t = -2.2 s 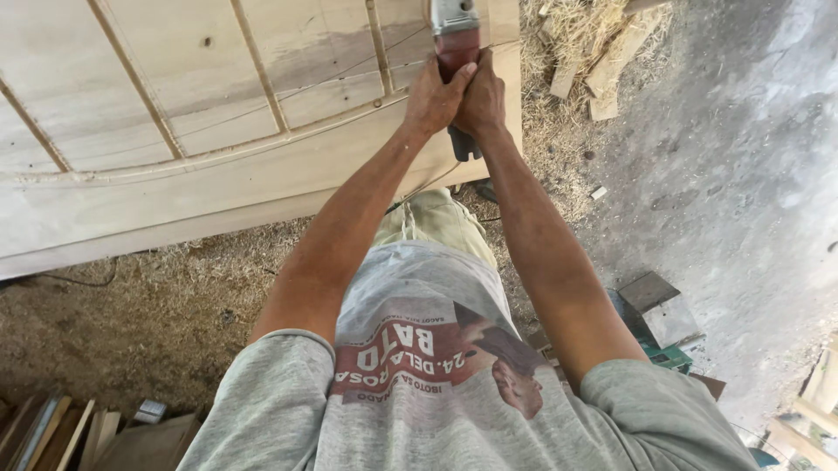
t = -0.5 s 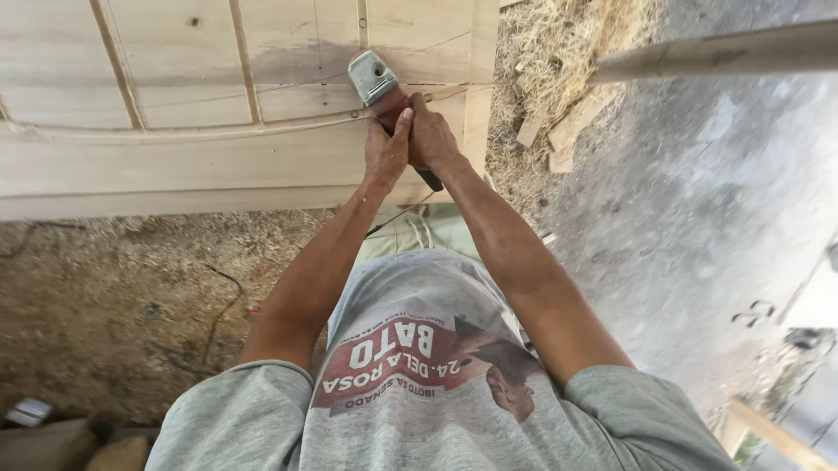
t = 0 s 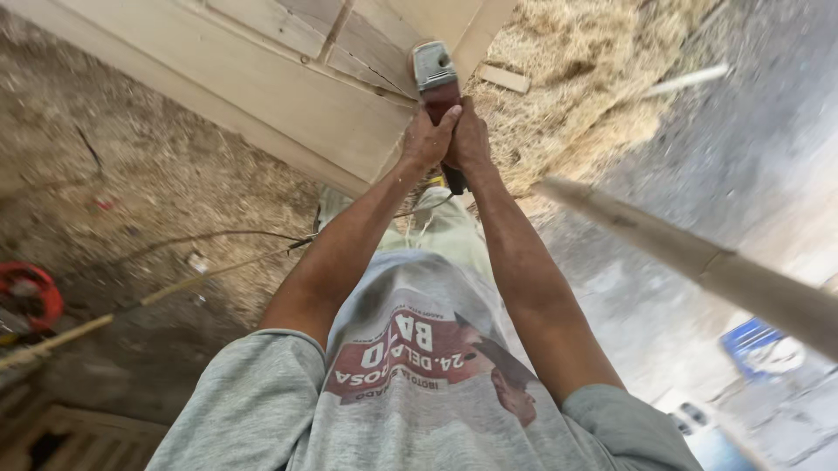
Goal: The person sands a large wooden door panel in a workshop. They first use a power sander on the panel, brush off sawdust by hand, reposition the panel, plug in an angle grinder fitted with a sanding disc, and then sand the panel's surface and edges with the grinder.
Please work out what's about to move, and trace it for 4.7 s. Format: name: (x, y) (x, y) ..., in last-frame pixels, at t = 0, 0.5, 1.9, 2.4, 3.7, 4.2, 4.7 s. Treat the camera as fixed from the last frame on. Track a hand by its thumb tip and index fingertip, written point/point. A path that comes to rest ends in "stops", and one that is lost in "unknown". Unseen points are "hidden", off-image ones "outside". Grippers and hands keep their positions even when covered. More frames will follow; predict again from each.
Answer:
red and silver angle grinder: (441, 102) (396, 112) (404, 166) (409, 165) (435, 145) (472, 88) (516, 19)
left hand: (459, 103)/(437, 99) (414, 106)/(391, 107) (416, 161)/(405, 167) (421, 160)/(408, 168) (452, 141)/(428, 145) (492, 84)/(458, 94) (539, 12)/(493, 22)
right hand: (435, 125)/(458, 103) (404, 124)/(414, 103) (415, 178)/(417, 155) (424, 178)/(418, 148) (444, 160)/(444, 136) (477, 110)/(485, 82) (513, 42)/(524, 14)

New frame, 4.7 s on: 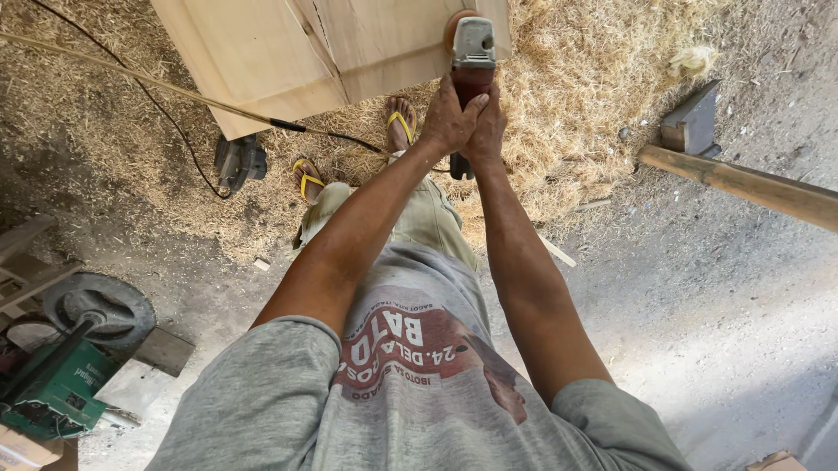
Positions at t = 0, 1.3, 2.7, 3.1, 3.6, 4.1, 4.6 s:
red and silver angle grinder: (471, 84) (317, 105) (327, 66) (445, 50) (323, 59) (297, 67) (462, 42)
left hand: (488, 93)/(456, 70) (330, 111)/(308, 100) (341, 68)/(315, 60) (461, 53)/(428, 35) (335, 53)/(318, 50) (309, 62)/(288, 60) (480, 44)/(449, 26)
right hand: (459, 99)/(480, 86) (317, 128)/(333, 107) (325, 99)/(344, 63) (423, 78)/(454, 55) (315, 82)/(335, 50) (293, 95)/(307, 61) (441, 63)/(473, 45)

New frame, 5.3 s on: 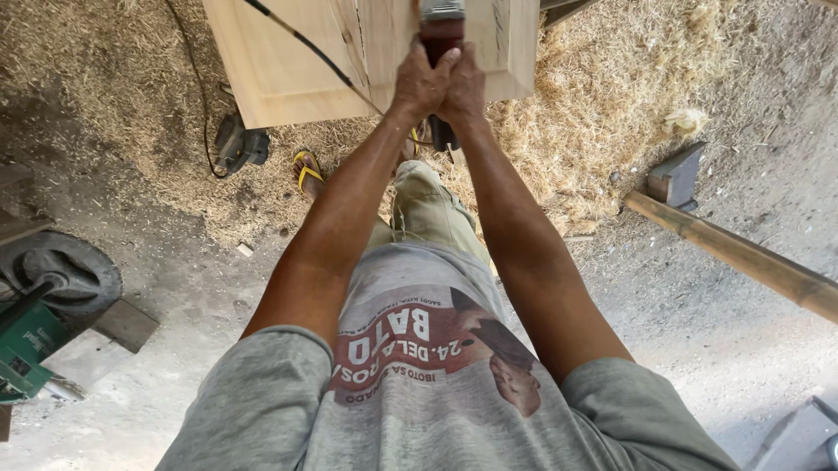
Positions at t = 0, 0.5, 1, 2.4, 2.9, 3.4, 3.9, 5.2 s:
red and silver angle grinder: (443, 44) (430, 56) (453, 66) (400, 23) (287, 19) (353, 6) (413, 3) outside
left hand: (461, 44)/(439, 34) (449, 58)/(430, 47) (471, 66)/(447, 49) (418, 15)/(390, 6) (302, 9)/(273, 6) outside (431, 0)/outside outside
right hand: (431, 54)/(455, 43) (431, 62)/(439, 62) (432, 79)/(461, 64) (385, 48)/(415, 20) (284, 55)/(302, 12) (339, 36)/(366, 2) (394, 32)/outside (477, 12)/outside

